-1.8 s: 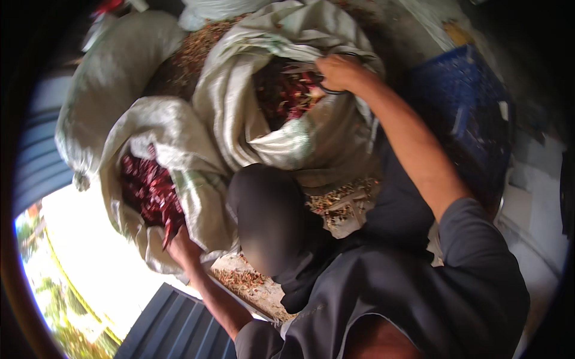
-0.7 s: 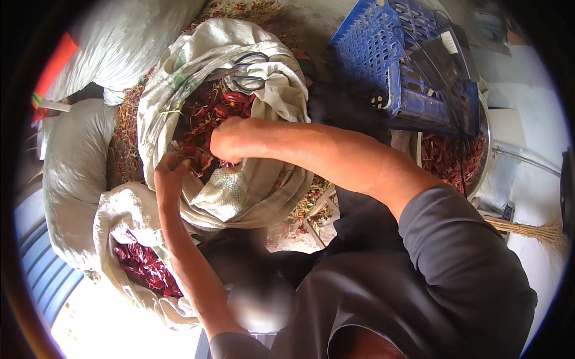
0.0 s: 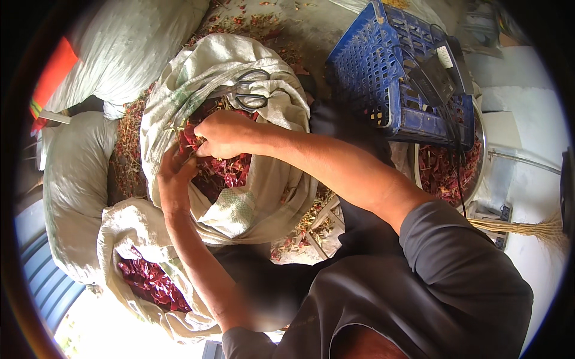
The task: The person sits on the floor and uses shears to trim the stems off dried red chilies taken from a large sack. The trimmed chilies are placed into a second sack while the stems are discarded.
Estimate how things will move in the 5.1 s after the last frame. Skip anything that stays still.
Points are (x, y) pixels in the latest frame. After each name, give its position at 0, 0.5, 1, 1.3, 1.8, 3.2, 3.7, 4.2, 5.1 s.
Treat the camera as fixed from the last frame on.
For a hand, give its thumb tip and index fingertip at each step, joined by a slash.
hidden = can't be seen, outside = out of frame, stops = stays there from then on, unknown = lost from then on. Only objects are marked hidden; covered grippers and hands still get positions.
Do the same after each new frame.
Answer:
handful of dried red chilies: (188, 144) (184, 148) (178, 161) (180, 164) hidden hidden hidden hidden (182, 144)
left hand: (190, 156)/(187, 144) (180, 148)/(190, 150) (161, 153)/(172, 156) (167, 151)/(175, 150) (209, 168)/(206, 154) (176, 139)/(174, 127) (173, 145)/(173, 136) (161, 149)/(161, 142) (181, 155)/(181, 146)
right hand: (204, 157)/(210, 140) (195, 158)/(208, 154) (188, 153)/(192, 145) (212, 131)/(211, 126) (212, 120)/(213, 118) (176, 131)/(190, 135) (177, 133)/(194, 135) (177, 99)/(187, 114) (201, 119)/(200, 122)

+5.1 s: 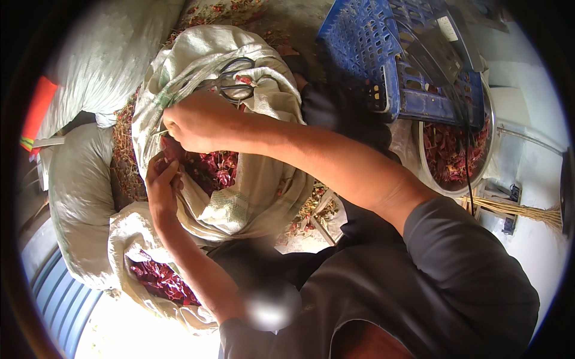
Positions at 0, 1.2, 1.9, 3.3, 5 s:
forked dry chili stalk: hidden (160, 153) (171, 167) (172, 71) (160, 143)
handful of dried red chilies: (171, 151) (155, 167) (164, 162) hidden (172, 169)
left hand: (171, 162)/(170, 152) (169, 156)/(171, 151) (185, 158)/(183, 151) (188, 148)/(182, 140) (161, 162)/(159, 152)
right hand: (179, 129)/(180, 131) (168, 172)/(198, 151) (176, 157)/(193, 147) (164, 79)/(163, 91) (153, 154)/(175, 150)

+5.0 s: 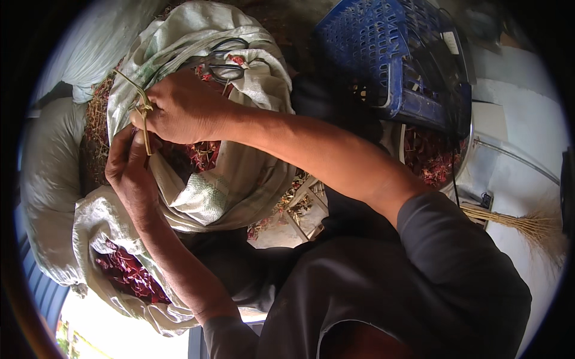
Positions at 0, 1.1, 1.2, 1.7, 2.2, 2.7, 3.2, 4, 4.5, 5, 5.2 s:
forked dry chili stalk: (144, 108) (160, 78) (155, 102) (147, 73) (180, 28) (159, 93) (150, 109) (201, 7) (184, 34) (166, 82) (157, 91)
handful of dried red chilies: (151, 142) (148, 130) (140, 132) (150, 131) (147, 137) (144, 142) (140, 138) hidden hidden (129, 146) (133, 147)
left hand: (139, 133)/(139, 121) (159, 122)/(158, 118) (154, 123)/(151, 120) (161, 127)/(159, 124) (170, 146)/(164, 139) (159, 135)/(158, 133) (157, 132)/(157, 124) (200, 119)/(191, 119) (182, 130)/(178, 124) (122, 141)/(120, 139) (125, 138)/(122, 135)
right hand: (135, 119)/(159, 118) (154, 100)/(182, 102) (150, 116)/(179, 107) (161, 92)/(176, 91) (154, 44)/(146, 61) (150, 120)/(170, 102) (160, 117)/(164, 116) (164, 19)/(158, 32) (154, 47)/(152, 60) (159, 103)/(172, 101) (139, 115)/(147, 114)

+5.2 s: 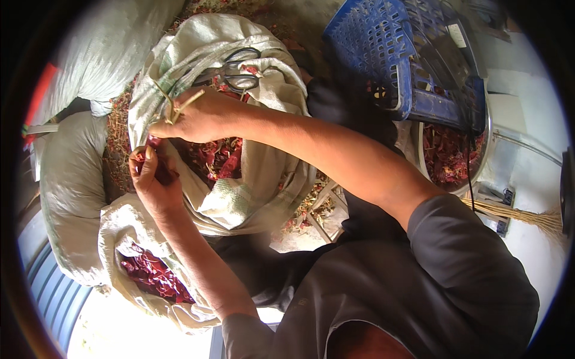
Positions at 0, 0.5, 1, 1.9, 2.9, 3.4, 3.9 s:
forked dry chili stalk: (174, 108) (166, 121) (165, 114) (190, 76) (179, 80) (186, 92) (192, 108)
handful of dried red chilies: (155, 160) (155, 149) (155, 153) (177, 148) (197, 142) (179, 144) (168, 140)
left hand: (147, 151)/(144, 149) (166, 143)/(157, 128) (168, 139)/(163, 129) (184, 152)/(177, 146) (209, 139)/(199, 134) (181, 138)/(175, 129) (169, 136)/(165, 126)
right hand: (159, 131)/(167, 129) (176, 130)/(187, 127) (172, 131)/(183, 129) (168, 94)/(174, 100) (161, 92)/(175, 108) (178, 108)/(191, 110) (180, 127)/(182, 122)

